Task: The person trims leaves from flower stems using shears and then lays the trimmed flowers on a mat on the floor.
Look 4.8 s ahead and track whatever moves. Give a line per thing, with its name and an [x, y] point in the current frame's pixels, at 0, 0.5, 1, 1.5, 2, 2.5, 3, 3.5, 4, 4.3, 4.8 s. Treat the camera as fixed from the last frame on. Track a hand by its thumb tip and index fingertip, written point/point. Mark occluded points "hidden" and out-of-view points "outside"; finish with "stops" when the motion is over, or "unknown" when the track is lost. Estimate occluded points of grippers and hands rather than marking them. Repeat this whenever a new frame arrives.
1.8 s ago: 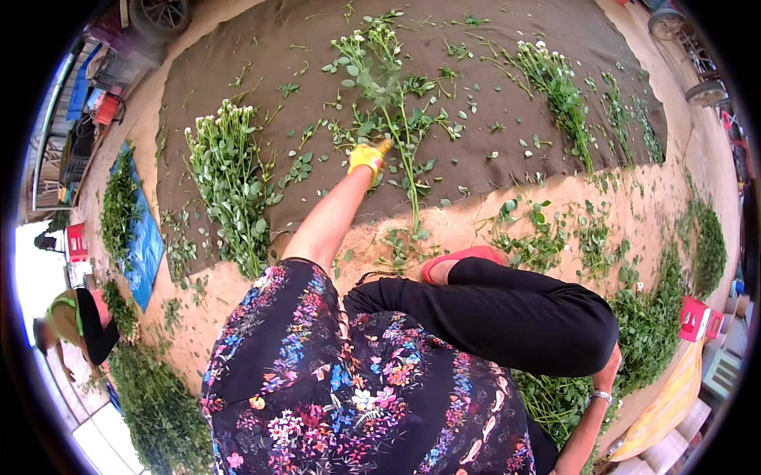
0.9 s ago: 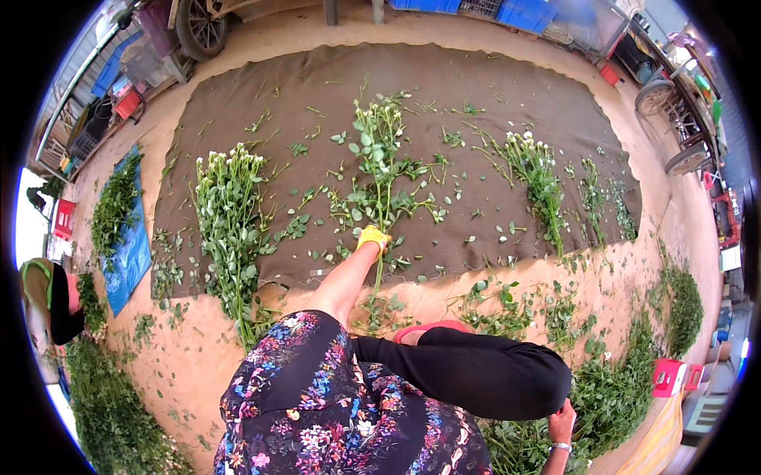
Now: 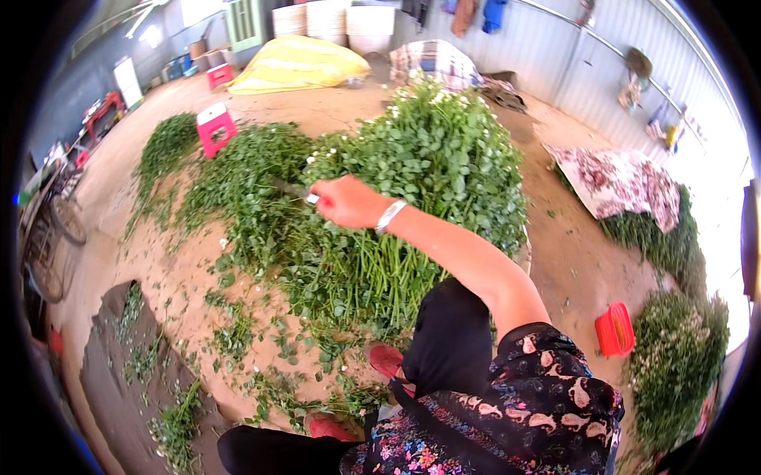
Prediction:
red-handled shears: [304, 195] [479, 166] [476, 161] [505, 147] [445, 118] [396, 208] [276, 220] [237, 265] [241, 288] [250, 288] [267, 227]
long branching white flower stem: hidden [473, 169] [470, 153] [503, 136] [443, 114] [295, 95] [195, 198] [194, 253] [186, 275] [189, 262] [209, 242]
left hand: [209, 440]/[213, 440] [216, 421]/[221, 423] [194, 473]/[196, 471] [352, 185]/[344, 176] [419, 119]/[422, 119] [312, 96]/[306, 80] [216, 207]/[206, 186] [195, 267]/[197, 262] [188, 267]/[190, 255] [203, 260]/[205, 252] [211, 257]/[211, 256]
right hand: [324, 206]/[320, 202] [457, 174]/[465, 176] [460, 167]/[463, 163] [481, 153]/[486, 140] [429, 144]/[427, 117] [391, 212]/[383, 201] [280, 238]/[272, 228] [253, 267]/[248, 255] [257, 278]/[243, 268] [268, 281]/[261, 272] [261, 241]/[269, 243]

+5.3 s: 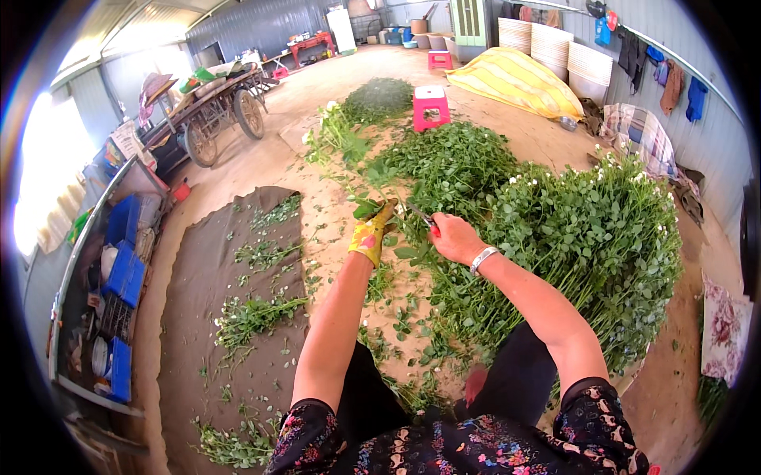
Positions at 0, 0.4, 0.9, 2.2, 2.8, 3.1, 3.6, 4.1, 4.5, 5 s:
red-handled shears: [429, 222] [434, 236] [465, 186] [455, 187] [463, 188] [470, 183] [478, 189] [464, 195] [474, 188] [482, 195]
long branching white flower stem: [378, 196] [400, 197] [399, 205] [410, 209] [408, 212] [406, 211] [410, 211] [408, 210] [408, 206] [408, 217]
left hand: [390, 203]/[389, 201] [404, 209]/[400, 209] [398, 212]/[399, 213] [413, 222]/[413, 223] [411, 223]/[410, 224] [410, 224]/[409, 224] [410, 226]/[409, 226] [410, 226]/[408, 224] [406, 225]/[404, 224] [407, 229]/[399, 227]
right hand: [432, 231]/[440, 228] [435, 241]/[443, 243] [456, 198]/[464, 189] [458, 199]/[463, 189] [464, 199]/[469, 191] [473, 195]/[480, 187] [477, 198]/[486, 196] [458, 205]/[460, 212] [470, 198]/[479, 195] [485, 203]/[493, 202]

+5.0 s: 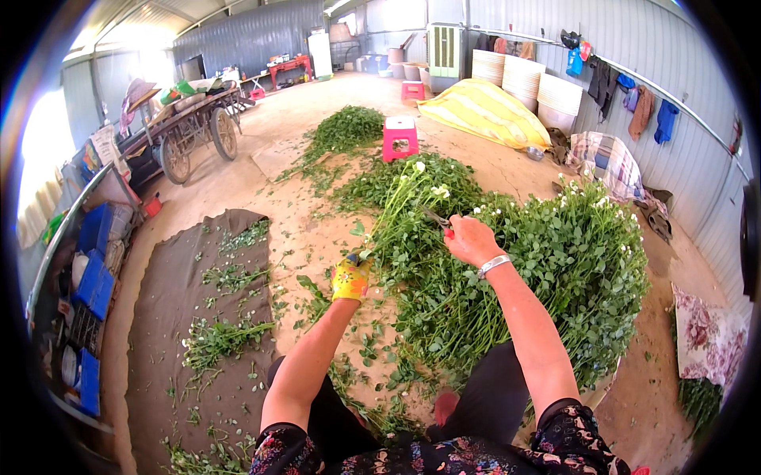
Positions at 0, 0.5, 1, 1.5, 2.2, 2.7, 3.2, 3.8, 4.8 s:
red-handled shears: [445, 224] [426, 231] [414, 234] [424, 225] [426, 227] [423, 241] [406, 251] [416, 236] [426, 218]
long branching white flower stem: [373, 246] [371, 241] [373, 249] [370, 248] [348, 246] [338, 242] [337, 244] [342, 232] [371, 246]
left hand: [372, 257]/[364, 255] [374, 260]/[369, 263] [380, 262]/[374, 266] [375, 259]/[363, 262] [346, 254]/[346, 244] [335, 249]/[339, 237] [342, 249]/[345, 238] [337, 248]/[335, 245] [376, 259]/[372, 265]
right hand: [448, 232]/[455, 231] [431, 243]/[438, 239] [414, 245]/[423, 242] [424, 235]/[432, 228] [429, 238]/[438, 234] [426, 249]/[435, 246] [410, 259]/[419, 256] [417, 248]/[425, 241] [429, 227]/[438, 227]

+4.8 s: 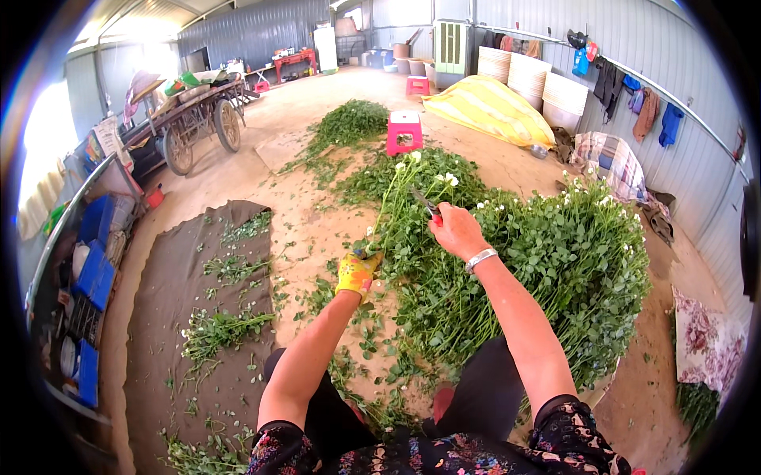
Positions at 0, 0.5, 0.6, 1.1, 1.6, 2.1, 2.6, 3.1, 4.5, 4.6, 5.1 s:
red-handled shears: [432, 210] [435, 213] [436, 213] [444, 217] [444, 223] [446, 220] [447, 220] [446, 220] [417, 241] [417, 246] [420, 266]
long branching white flower stem: [376, 237] [378, 237] [379, 239] [381, 241] [379, 245] [380, 245] [372, 244] [365, 242] [214, 316] [184, 359] outside
left hand: [380, 251]/[377, 257] [377, 256]/[370, 256] [380, 255]/[373, 256] [380, 257]/[371, 259] [376, 257]/[371, 258] [382, 259]/[380, 258] [376, 260]/[372, 260] [365, 256]/[359, 257] [213, 299]/[212, 308] [173, 346]/[176, 351] outside
right hand: [434, 219]/[443, 219] [432, 223]/[441, 227] [430, 223]/[438, 232] [436, 227]/[444, 235] [435, 230]/[441, 238] [438, 229]/[446, 239] [442, 233]/[446, 238] [443, 234]/[457, 239] [414, 250]/[414, 245] [413, 256]/[413, 250] [416, 272]/[414, 270]

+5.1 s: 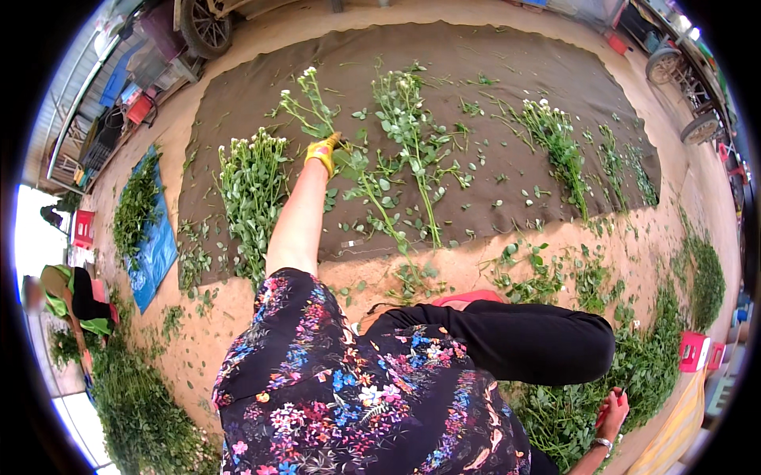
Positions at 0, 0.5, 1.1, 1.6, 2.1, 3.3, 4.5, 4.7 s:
red-handled shears: [616, 397] [621, 384] [610, 396] [608, 394] outside [639, 432] [643, 413] [639, 409]
long branching white flower stem: [347, 160] [390, 155] [396, 139] [466, 153] stops
slender white flower stem: hidden hidden hidden hidden hidden [676, 421] [650, 369] [647, 370]
left hand: [337, 131]/[340, 137] [389, 176]/[382, 183] [416, 174]/[413, 185] [416, 166]/[420, 161] [446, 184]/[440, 177] [672, 400]/[668, 394] [635, 378]/[635, 378] [633, 376]/[634, 375]
right hand: [613, 392]/[614, 390] [617, 383]/[619, 379] [602, 396]/[605, 391] [599, 395]/[603, 397] outside [632, 425]/[641, 426] [635, 414]/[646, 416] [633, 409]/[643, 411]

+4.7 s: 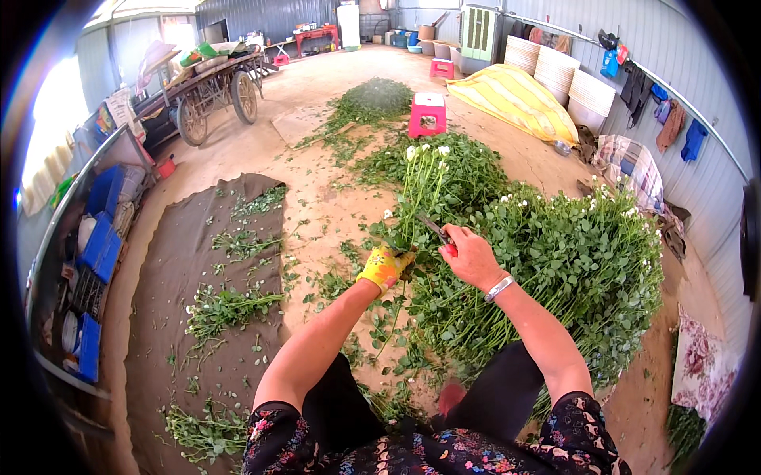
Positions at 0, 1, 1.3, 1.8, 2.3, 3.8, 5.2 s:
red-handled shears: [445, 239] [465, 232] stops
slender white flower stem: [405, 233] [414, 238] [412, 240] [409, 233] [406, 238] [412, 234] [239, 283]
left hand: [410, 254]/[412, 248] [415, 258]/[413, 252] [402, 259]/[403, 245] [396, 258]/[399, 240] [405, 259]/[405, 250] [413, 255]/[413, 243] [233, 282]/[245, 282]
right hand: [445, 249]/[448, 231] [459, 240]/[467, 224] [464, 239]/[472, 226] [466, 242]/[473, 231] [460, 239]/[467, 229] [463, 240]/[472, 226] [461, 246]/[458, 234]

